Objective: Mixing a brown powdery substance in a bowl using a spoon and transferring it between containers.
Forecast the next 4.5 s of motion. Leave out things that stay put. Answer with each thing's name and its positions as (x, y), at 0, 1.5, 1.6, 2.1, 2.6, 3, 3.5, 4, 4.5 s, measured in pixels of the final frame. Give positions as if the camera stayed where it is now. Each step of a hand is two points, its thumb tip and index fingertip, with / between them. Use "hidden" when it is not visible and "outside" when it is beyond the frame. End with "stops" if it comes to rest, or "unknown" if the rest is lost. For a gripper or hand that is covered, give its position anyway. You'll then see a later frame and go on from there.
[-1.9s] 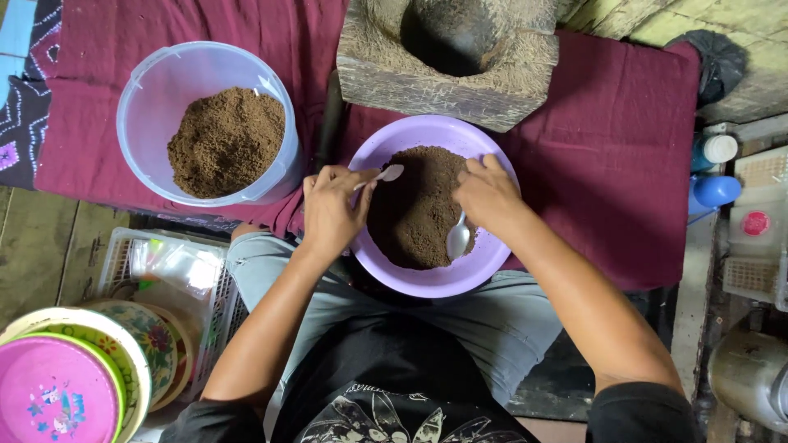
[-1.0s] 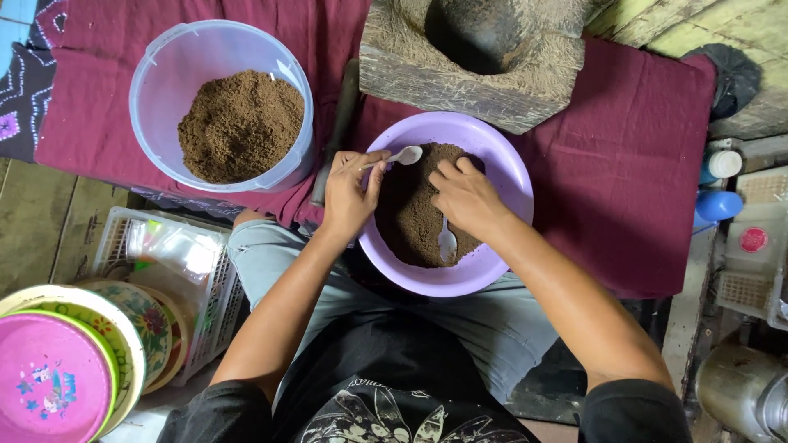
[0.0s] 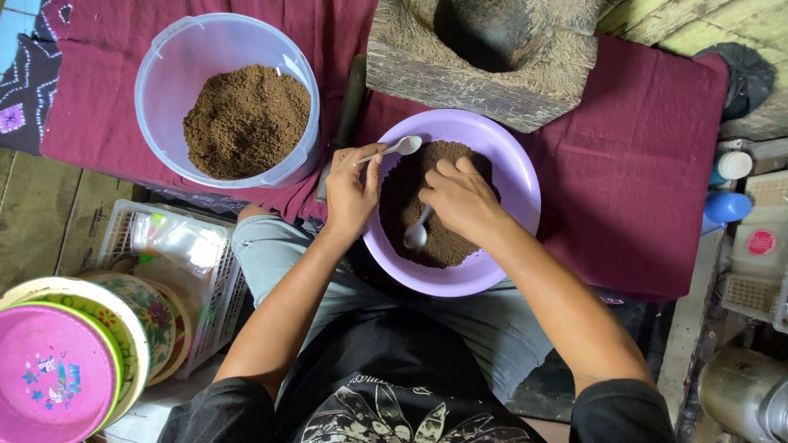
white plastic spoon: (393, 149) (406, 160) (404, 161) (408, 158) (407, 146) (420, 150) (381, 161) stops
metal spoon: (421, 225) (481, 166) (483, 163) (455, 164) (468, 148) (474, 166) (491, 177) (509, 193) (508, 194)
left hand: (379, 155)/(386, 149) (402, 165)/(408, 157) (401, 164)/(406, 158) (400, 158)/(396, 165) (395, 150)/(405, 148) (409, 149)/(417, 150) (370, 147)/(378, 155) (375, 156)/(384, 156) (385, 165)/(396, 155)
right hand: (435, 195)/(430, 201) (508, 178)/(510, 180) (517, 180)/(515, 181) (497, 187)/(488, 176) (494, 170)/(490, 164) (504, 183)/(494, 175) (523, 194)/(522, 190) (541, 194)/(540, 194) (542, 197)/(532, 198)

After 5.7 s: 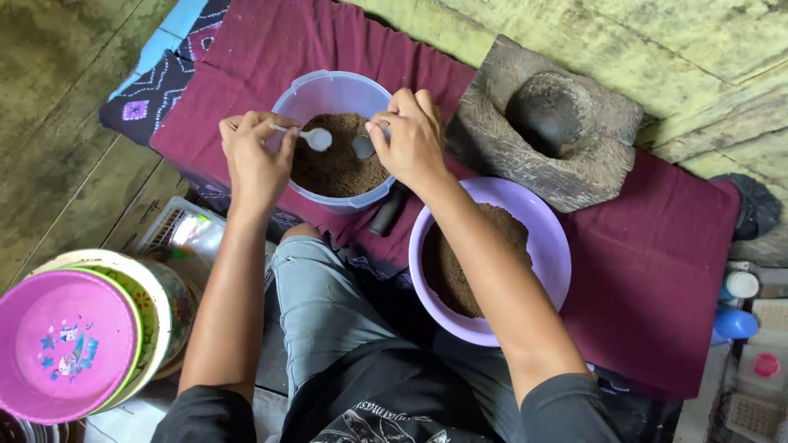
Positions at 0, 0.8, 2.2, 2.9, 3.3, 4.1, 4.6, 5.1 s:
purple plastic bowl: (490, 261) (493, 274) (666, 305) (668, 315) stops
translucent blue plastic bucket: (335, 141) (335, 141) (335, 141) (335, 141) (340, 147) (504, 231) (551, 268) (551, 268)
white plastic spoon: (302, 134) (304, 166) (304, 166) (304, 166) (304, 166) (304, 166) (480, 264) (476, 210)
metal spoon: (371, 141) (382, 154) (382, 154) (382, 154) (382, 154) (382, 154) (542, 273) (544, 241)
left hand: (296, 134)/(296, 128) (430, 230)/(432, 219) (602, 238)/(597, 245) (357, 247)/(372, 246) (242, 175)/(260, 155) (417, 194)/(437, 165) (497, 290)/(500, 279) (479, 259)/(477, 254)
right hand: (369, 124)/(377, 127) (577, 276)/(580, 265) (735, 344)/(749, 336) (437, 215)/(430, 201) (418, 138)/(404, 131) (574, 251)/(553, 222) (567, 292)/(585, 267) (578, 256)/(568, 244)

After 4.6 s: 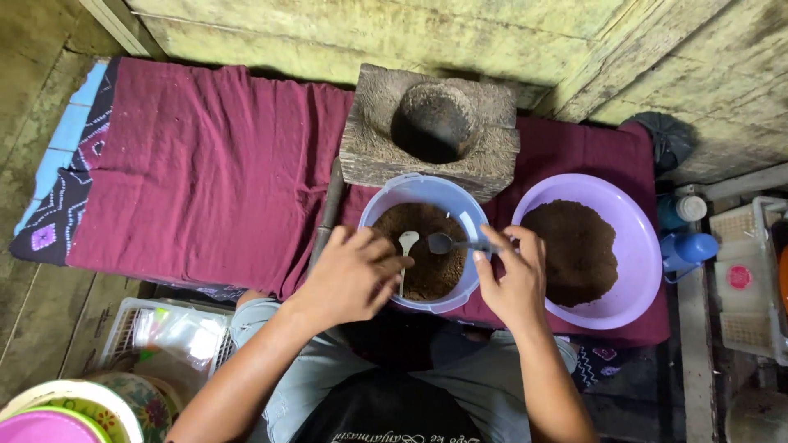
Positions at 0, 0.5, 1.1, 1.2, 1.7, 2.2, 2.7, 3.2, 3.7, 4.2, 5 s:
white plastic spoon: (405, 256) (386, 208) hidden hidden hidden hidden (378, 228) (387, 230) (389, 229) (387, 216) (399, 215)
metal spoon: (461, 245) (453, 215) (433, 214) (439, 232) (449, 235) hidden hidden hidden (451, 252) hidden hidden
left hand: (401, 279)/(404, 267) (379, 255)/(376, 251) (394, 228)/(386, 224) (393, 243)/(381, 242) (388, 247)/(375, 257) (397, 228)/(379, 226) (395, 227)/(378, 227) (402, 230)/(385, 230) (401, 235)/(383, 234) (398, 220)/(380, 221) (408, 218)/(390, 214)
right hand: (474, 256)/(478, 228) (468, 221)/(454, 213) (441, 227)/(430, 231) (456, 240)/(444, 240) (445, 257)/(452, 259) (437, 221)/(433, 226) (446, 231)/(434, 230) (438, 249)/(428, 248) (463, 237)/(471, 256) (455, 217)/(456, 226) (443, 247)/(453, 258)

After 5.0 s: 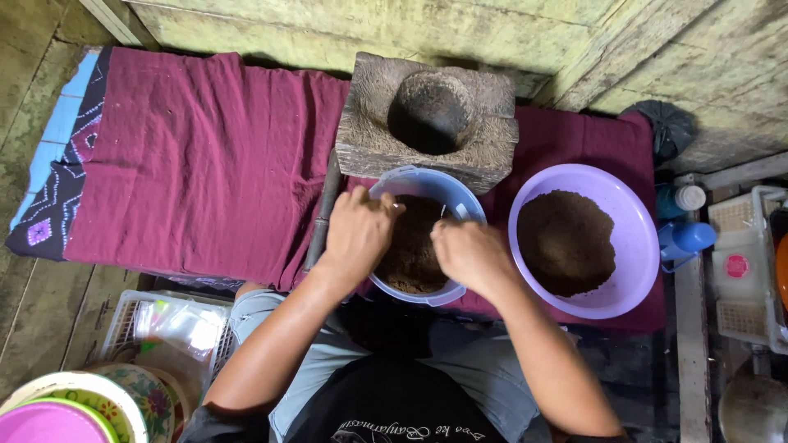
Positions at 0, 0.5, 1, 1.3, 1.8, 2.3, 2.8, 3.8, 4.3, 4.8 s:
white plastic spoon: (395, 207) (386, 222) (388, 222) (383, 223) (374, 225) (387, 220) (398, 214) (369, 217) (365, 212) (359, 189)
metal spoon: hidden hidden hidden hidden (430, 270) (426, 266) (423, 263) (456, 226) (457, 224) (457, 218)
left hand: (403, 209)/(385, 205) (392, 209)/(376, 212) (391, 205)/(376, 215) (390, 206)/(375, 214) (385, 223)/(367, 230) (393, 222)/(377, 229) (397, 219)/(389, 223) (375, 200)/(386, 176) (367, 195)/(377, 172) (373, 194)/(378, 185)
right hand: (439, 238)/(449, 249) (445, 229)/(453, 241) (439, 245)/(449, 257) (431, 202)/(428, 205) (451, 274)/(440, 271) (438, 239)/(452, 262) (423, 234)/(434, 252) (469, 222)/(463, 186) (469, 216)/(466, 182) (465, 211)/(454, 204)

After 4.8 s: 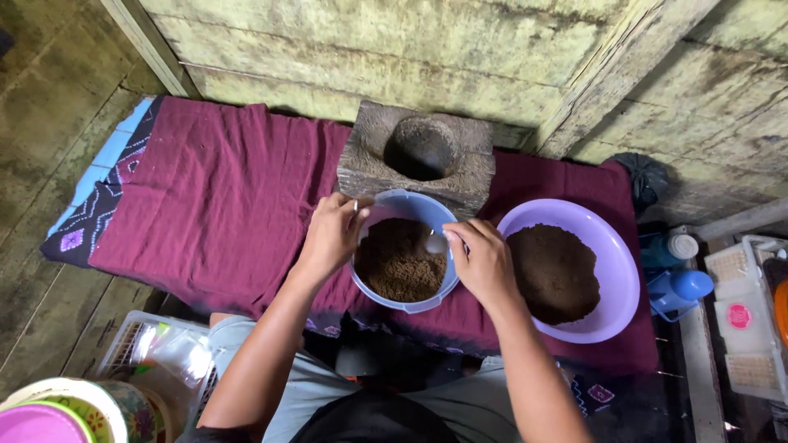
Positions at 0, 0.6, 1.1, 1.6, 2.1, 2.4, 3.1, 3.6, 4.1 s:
translucent blue plastic bucket: (405, 250) (405, 250) (405, 250) (405, 250) (405, 250) (407, 254) (338, 224) (233, 189) (231, 196)
white plastic spoon: (356, 209) (376, 235) (377, 227) (387, 211) (392, 243) (361, 218) (287, 198) (177, 171) (176, 179)
metal spoon: (442, 241) (438, 253) (430, 252) (421, 251) (412, 250) (436, 240) (374, 214) (273, 182) (267, 186)
left hand: (368, 214)/(373, 207) (382, 240)/(372, 239) (380, 236)/(365, 250) (389, 214)/(378, 216) (395, 244)/(386, 247) (375, 224)/(362, 224) (271, 197)/(290, 178) (138, 166)/(170, 150) (170, 178)/(172, 162)
right hand: (449, 235)/(440, 228) (450, 255)/(446, 256) (430, 248)/(437, 260) (419, 221)/(411, 224) (427, 264)/(415, 257) (459, 243)/(451, 235) (385, 202)/(387, 172) (279, 154)/(279, 133) (266, 177)/(266, 143)

